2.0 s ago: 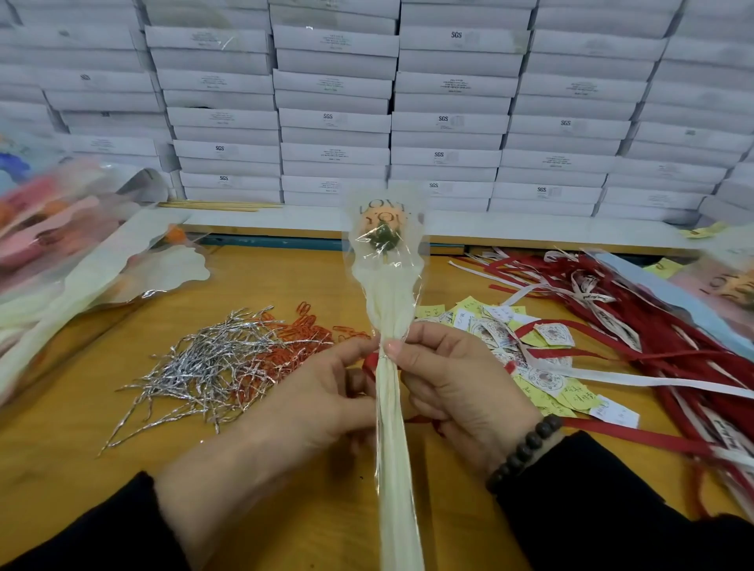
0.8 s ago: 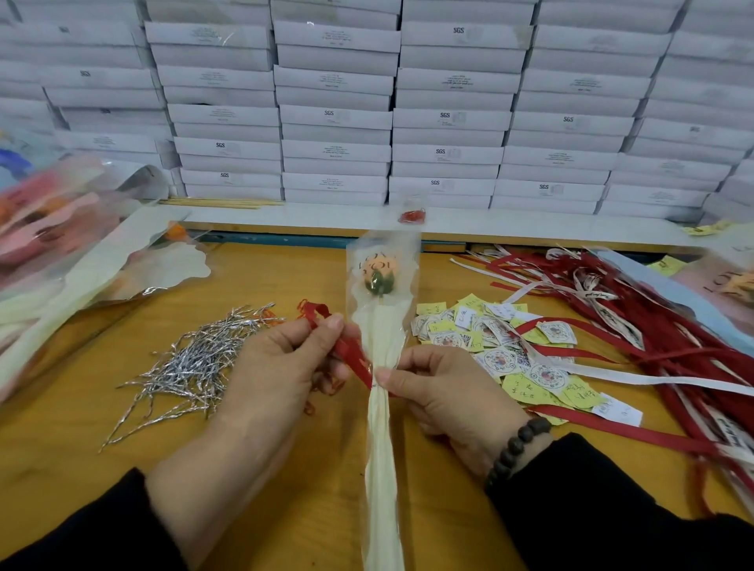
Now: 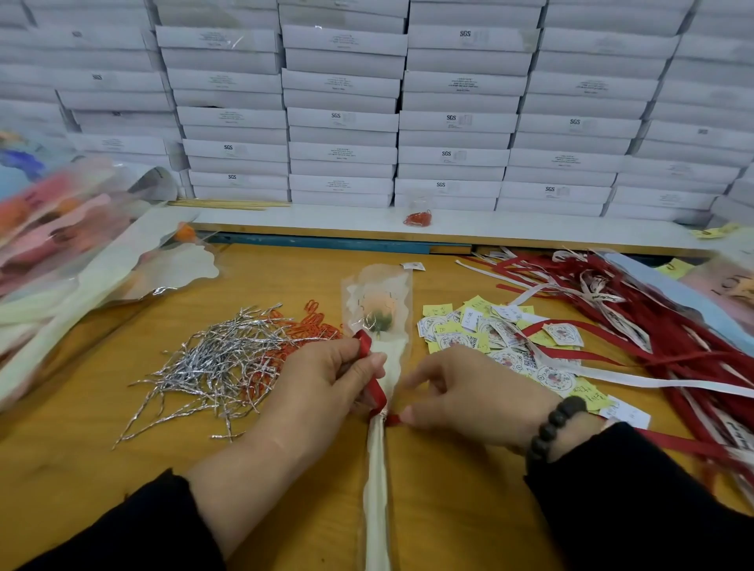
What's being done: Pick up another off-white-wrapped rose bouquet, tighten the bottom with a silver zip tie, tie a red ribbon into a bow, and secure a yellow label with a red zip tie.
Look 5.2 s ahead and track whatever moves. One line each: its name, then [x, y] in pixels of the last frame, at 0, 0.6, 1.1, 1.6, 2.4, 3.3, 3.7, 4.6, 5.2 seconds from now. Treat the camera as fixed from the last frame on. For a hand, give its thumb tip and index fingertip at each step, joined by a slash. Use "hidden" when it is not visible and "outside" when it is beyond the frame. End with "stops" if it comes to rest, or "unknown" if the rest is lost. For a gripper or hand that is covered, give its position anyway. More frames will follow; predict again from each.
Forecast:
off-white wrapped rose bouquet: [382, 383] [383, 383] [383, 383] [383, 383] [383, 383] [387, 371] [386, 372] [386, 372] [385, 364]
red ribbon: [377, 400] [388, 411] [384, 413] [382, 415] [392, 380] [389, 369] [395, 375] [379, 375] [373, 369]
left hand: [382, 356]/[387, 378] [385, 366]/[382, 384] [394, 366]/[396, 326] [395, 364]/[355, 262] [408, 384]/[406, 323] [372, 358]/[365, 351] [392, 365]/[388, 365] [381, 349]/[379, 365] [370, 355]/[367, 382]
right hand: [390, 404]/[390, 379] [471, 293]/[489, 325] [437, 351]/[475, 382] [451, 420]/[464, 422] [374, 333]/[365, 351] [387, 327]/[371, 345] [388, 332]/[373, 345] [394, 366]/[388, 361] [388, 348]/[377, 338]

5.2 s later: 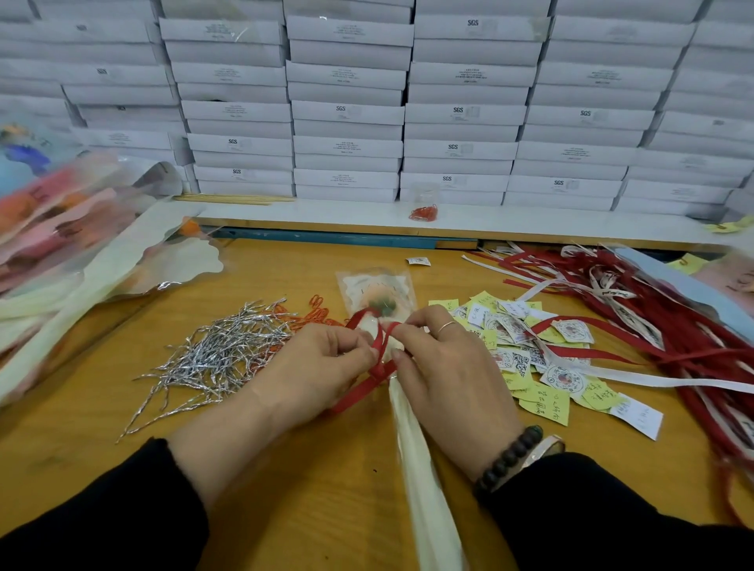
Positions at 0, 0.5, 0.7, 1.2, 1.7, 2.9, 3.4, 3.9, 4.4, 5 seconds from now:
off-white wrapped rose bouquet: [390, 360] [379, 359] [369, 366] [367, 365] [367, 365] [372, 365] [370, 373] [373, 379] stops
red ribbon: [378, 365] [379, 380] [375, 375] [373, 373] [367, 391] [375, 387] [371, 399] stops
left hand: [374, 350]/[372, 378] [380, 363]/[374, 389] [360, 354]/[349, 383] [347, 324]/[331, 368] [281, 328]/[230, 347] [343, 381]/[339, 383] [340, 376]/[342, 384] [351, 375]/[352, 380] [324, 343]/[325, 366] [328, 317]/[335, 320]
right hand: [393, 343]/[382, 334] [376, 372]/[385, 382] [391, 348]/[410, 372] [427, 361]/[455, 367] [456, 392]/[472, 388] [406, 391]/[418, 391] [392, 405]/[380, 405] [385, 413]/[375, 418] [387, 407]/[390, 420] [387, 412]/[396, 428]

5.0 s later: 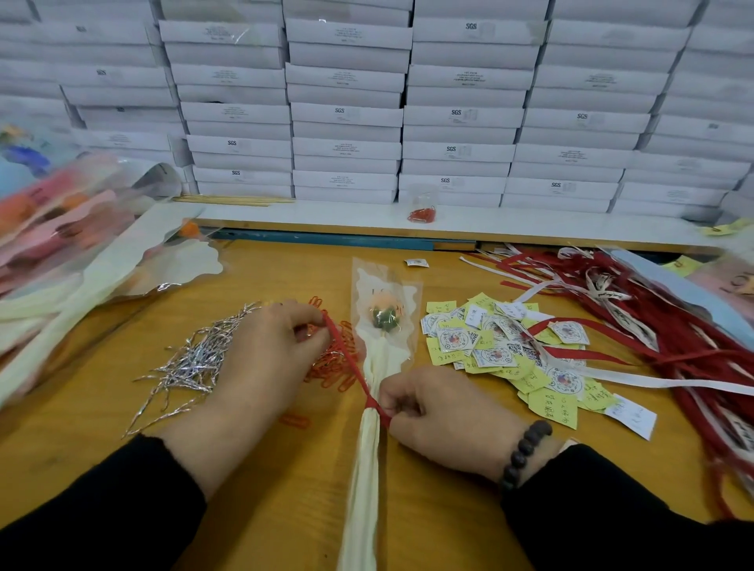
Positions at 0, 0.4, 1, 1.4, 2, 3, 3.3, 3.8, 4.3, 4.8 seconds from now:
off-white wrapped rose bouquet: [376, 379] [375, 374] [369, 377] [358, 361] [359, 360] [364, 360] [372, 373] [378, 373] [372, 362] [372, 356]
red ribbon: [371, 403] [369, 396] [374, 395] [373, 378] [375, 380] [364, 391] [372, 403] [382, 398] [376, 383] [371, 371]
left hand: [327, 318]/[334, 321] [371, 325]/[366, 386] [389, 369]/[353, 414] [389, 374]/[354, 416] [388, 381]/[353, 414] [384, 398]/[361, 418] [387, 415]/[364, 431] [369, 394]/[366, 412] [362, 368]/[353, 382] [341, 345]/[335, 358]
right hand: [385, 412]/[395, 428] [380, 407]/[383, 420] [404, 374]/[423, 397] [398, 387]/[362, 367] [388, 381]/[365, 362] [359, 397]/[345, 368] [374, 401]/[371, 404] [391, 394]/[395, 396] [410, 398]/[408, 398] [412, 394]/[411, 397]

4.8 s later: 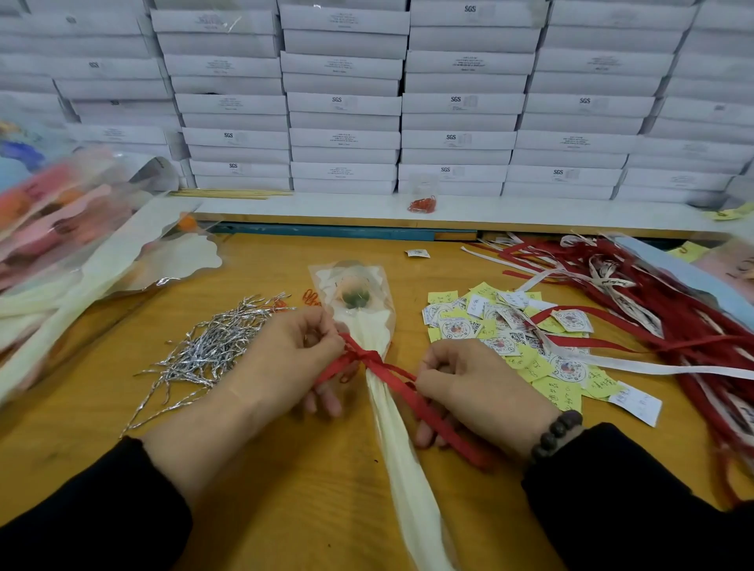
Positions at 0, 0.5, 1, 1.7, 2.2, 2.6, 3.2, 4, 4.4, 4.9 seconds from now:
off-white wrapped rose bouquet: [372, 347] [374, 352] [375, 354] [369, 363] [356, 353] [367, 357] [326, 407] [301, 439] [307, 453] [317, 453]
red ribbon: [372, 361] [376, 373] [378, 376] [364, 387] [348, 379] [333, 392] [242, 466] [184, 484] hidden hidden
left hand: [341, 336]/[335, 349] [330, 358]/[325, 366] [319, 361]/[312, 368] [329, 345]/[333, 338] [360, 361]/[354, 316] [354, 390]/[372, 315] [339, 372]/[334, 372] [374, 301]/[359, 322] [370, 319]/[371, 321] [371, 317]/[371, 322]
right hand: [414, 384]/[413, 388] [434, 392]/[439, 392] [447, 396]/[455, 402] [420, 420]/[427, 415] [388, 407]/[395, 408] [407, 305]/[398, 333] [382, 325]/[377, 342] [367, 347]/[363, 333] [391, 311]/[382, 324] [444, 335]/[441, 315]

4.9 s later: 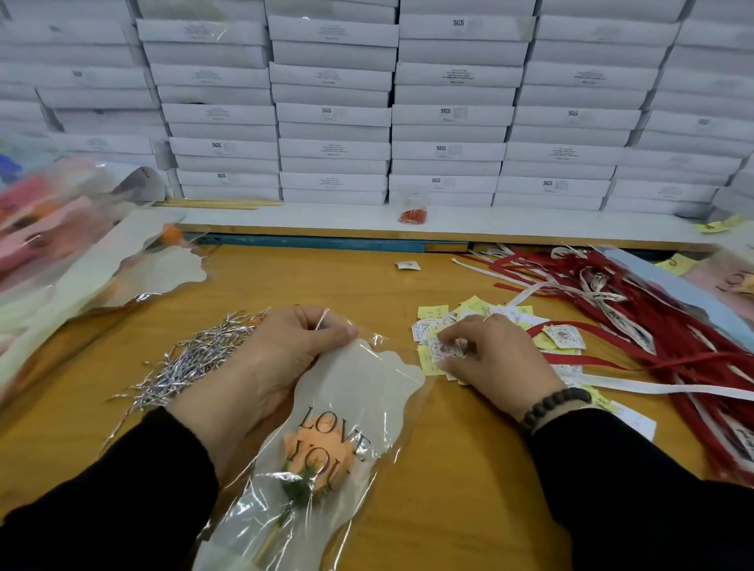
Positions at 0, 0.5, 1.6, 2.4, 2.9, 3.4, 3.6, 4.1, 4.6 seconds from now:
off-white wrapped rose bouquet: [300, 483] [301, 484] [310, 487] [310, 488] [311, 488] [318, 499] [322, 508] stops
yellow label: hidden [462, 320] [349, 324] [354, 334] [352, 339] [362, 367] stops
left hand: [358, 336]/[358, 341] [360, 336]/[358, 341] [371, 345]/[378, 336] [364, 339]/[378, 338] [358, 331]/[362, 340] [371, 357]/[368, 363] [373, 361]/[371, 368] [370, 357]/[365, 363] [373, 356]/[371, 366]
right hand: [435, 353]/[431, 332] [468, 301]/[461, 304] [353, 311]/[353, 315] [360, 313]/[363, 323] [364, 311]/[365, 331] [370, 335]/[356, 324] [340, 359]/[337, 363] [358, 328]/[353, 333] [376, 306]/[376, 302]

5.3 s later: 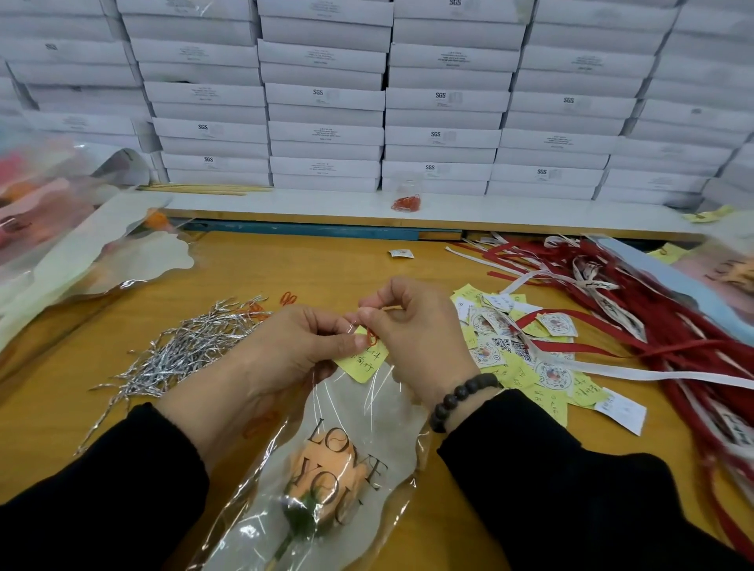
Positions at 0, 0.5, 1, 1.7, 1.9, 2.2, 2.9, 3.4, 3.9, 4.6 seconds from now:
off-white wrapped rose bouquet: [306, 500] [303, 504] [304, 504] [306, 503] [306, 504] [305, 504] [304, 502] [295, 489] [298, 487] [354, 448]
yellow label: [362, 357] [357, 352] [359, 349] [359, 352] [359, 351] [356, 349] [356, 345] [346, 334] [343, 334] [401, 295]
red paper clip: [370, 336] [367, 328] [372, 329] [375, 326] [375, 326] [372, 324] [370, 325] [358, 316] [353, 317] [408, 289]
left hand: [369, 350]/[370, 355] [364, 344]/[364, 348] [365, 342]/[371, 342] [372, 345]/[368, 345] [373, 345]/[366, 346] [370, 344]/[365, 345] [365, 336]/[365, 338] [348, 325]/[352, 325] [349, 323]/[350, 324] [369, 331]/[373, 359]
right hand: [354, 305]/[361, 310] [363, 292]/[358, 299] [370, 322]/[358, 306] [362, 309]/[368, 300] [360, 306]/[368, 299] [361, 304]/[369, 297] [357, 308]/[369, 308] [357, 297]/[367, 308] [350, 312]/[355, 315] [411, 279]/[409, 284]

